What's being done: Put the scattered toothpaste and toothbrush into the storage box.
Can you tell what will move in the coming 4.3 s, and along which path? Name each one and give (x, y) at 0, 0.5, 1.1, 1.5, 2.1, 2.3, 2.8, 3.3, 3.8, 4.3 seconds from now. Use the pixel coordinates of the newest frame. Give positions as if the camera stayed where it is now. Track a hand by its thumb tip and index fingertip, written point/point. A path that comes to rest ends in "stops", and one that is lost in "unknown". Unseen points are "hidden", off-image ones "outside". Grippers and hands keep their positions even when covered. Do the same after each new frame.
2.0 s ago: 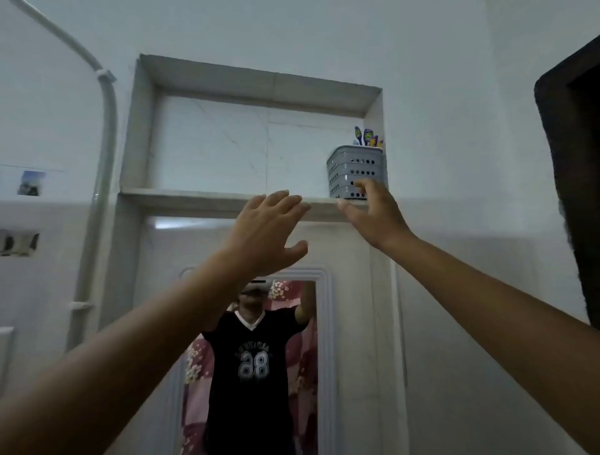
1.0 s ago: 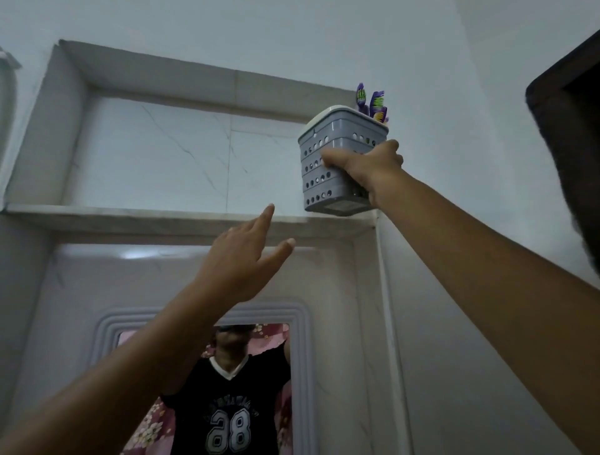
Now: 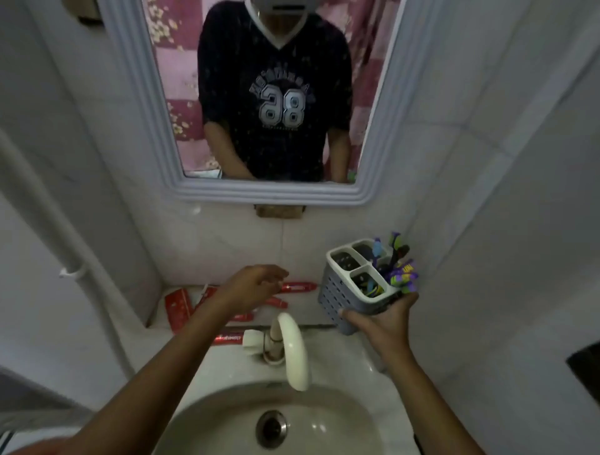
gray perforated storage box with toothbrushes: (357, 284) (349, 293) (350, 291) (350, 291) (347, 291) (347, 290) (343, 290) (346, 291) (341, 292) (340, 292)
small red toothpaste tube: (270, 301) (272, 301) (333, 270) (335, 277) (332, 277) (332, 276) (328, 277) stops
red toothpaste tube with white cap: (210, 294) (210, 294) (210, 294) (210, 294) (241, 298) (258, 278) (327, 229) (353, 261) (347, 260) (347, 258)
small red toothpaste tube: hidden (248, 311) (248, 311) (248, 311) (248, 311) (248, 311) (248, 311) (248, 311) (233, 318) (321, 258)
left hand: (279, 284)/(289, 275) (267, 300)/(274, 289) (321, 263)/(325, 259) (307, 253)/(310, 252) (246, 306)/(247, 294) (264, 289)/(276, 265) (343, 257)/(344, 253) (270, 263)/(280, 258) (240, 323)/(239, 313) (316, 264)/(323, 252)
right hand: (341, 310)/(389, 287) (327, 325)/(354, 302) (326, 316)/(362, 294) (326, 319)/(364, 294) (323, 315)/(358, 298) (324, 319)/(366, 294) (321, 320)/(361, 291) (321, 325)/(354, 295) (319, 319)/(356, 293) (318, 318)/(351, 292)

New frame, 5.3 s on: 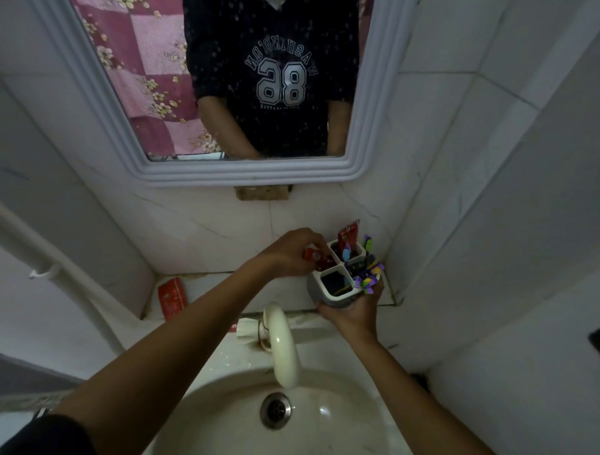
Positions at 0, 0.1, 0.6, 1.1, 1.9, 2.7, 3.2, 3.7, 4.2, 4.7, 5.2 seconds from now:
red toothpaste tube with white cap: (348, 236) (349, 238) (352, 239) (349, 239) (346, 239) (336, 236) stops
small red toothpaste tube: (287, 272) (287, 272) (287, 272) (287, 272) (287, 272) (287, 272) (284, 272) (258, 267) (307, 255) (313, 262) (315, 261)
red toothpaste pouch: (172, 297) (172, 297) (172, 297) (172, 297) (172, 297) (172, 297) (172, 297) (172, 297) (172, 297) (172, 297) (164, 308)
left hand: (313, 265)/(326, 254) (314, 253)/(323, 247) (324, 260)/(314, 254) (316, 259)/(318, 246) (315, 251)/(320, 243) (310, 258)/(310, 256) (275, 290)/(277, 267) (248, 264)/(247, 262) (300, 240)/(312, 229) (276, 246)/(285, 235) (197, 322)/(171, 315)
right hand: (316, 304)/(356, 271) (316, 305)/(357, 271) (315, 305)/(357, 270) (314, 304)/(354, 264) (311, 306)/(349, 265) (312, 308)/(352, 267) (312, 307)/(348, 276) (311, 307)/(346, 277) (310, 307)/(351, 273) (310, 311)/(338, 280) (312, 307)/(351, 275)

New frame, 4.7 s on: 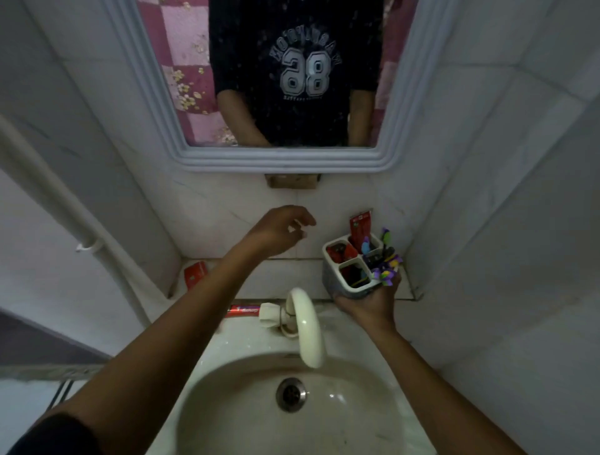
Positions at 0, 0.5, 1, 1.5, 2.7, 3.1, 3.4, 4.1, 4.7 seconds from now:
red toothpaste pouch: (195, 276) (193, 288) (280, 227) (355, 263) (348, 261) (357, 271) (364, 267) (371, 271) (373, 281)
small red toothpaste tube: (241, 311) (241, 311) (241, 311) hidden (286, 242) hidden hidden hidden hidden
left hand: (302, 234)/(311, 224) (222, 304)/(197, 296) (302, 253)/(301, 232) (350, 257)/(350, 239) (278, 255)/(281, 241) (349, 259)/(349, 254) (348, 276)/(360, 235) (352, 249)/(349, 243) (348, 266)/(347, 265)
right hand: (330, 300)/(358, 272) (331, 297)/(371, 268) (329, 293)/(356, 270) (331, 296)/(365, 268) (330, 299)/(370, 271) (335, 301)/(369, 269) (334, 298)/(374, 255) (332, 297)/(367, 264) (335, 301)/(361, 268)

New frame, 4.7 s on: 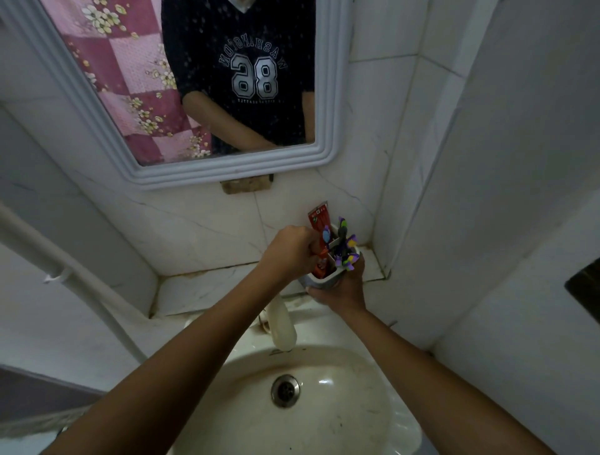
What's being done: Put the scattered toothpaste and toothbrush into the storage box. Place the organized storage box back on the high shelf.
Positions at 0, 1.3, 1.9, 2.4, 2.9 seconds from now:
gray perforated storage box with toothbrushes: (324, 261) (392, 173) hidden hidden hidden
red toothpaste tube with white cap: (320, 218) (412, 25) hidden hidden hidden
red toothpaste pouch: (322, 261) (405, 98) hidden hidden hidden
left hand: (311, 255)/(310, 254) (352, 8)/outside unknown
right hand: (309, 292)/(328, 257) (363, 204)/(446, 132) unknown

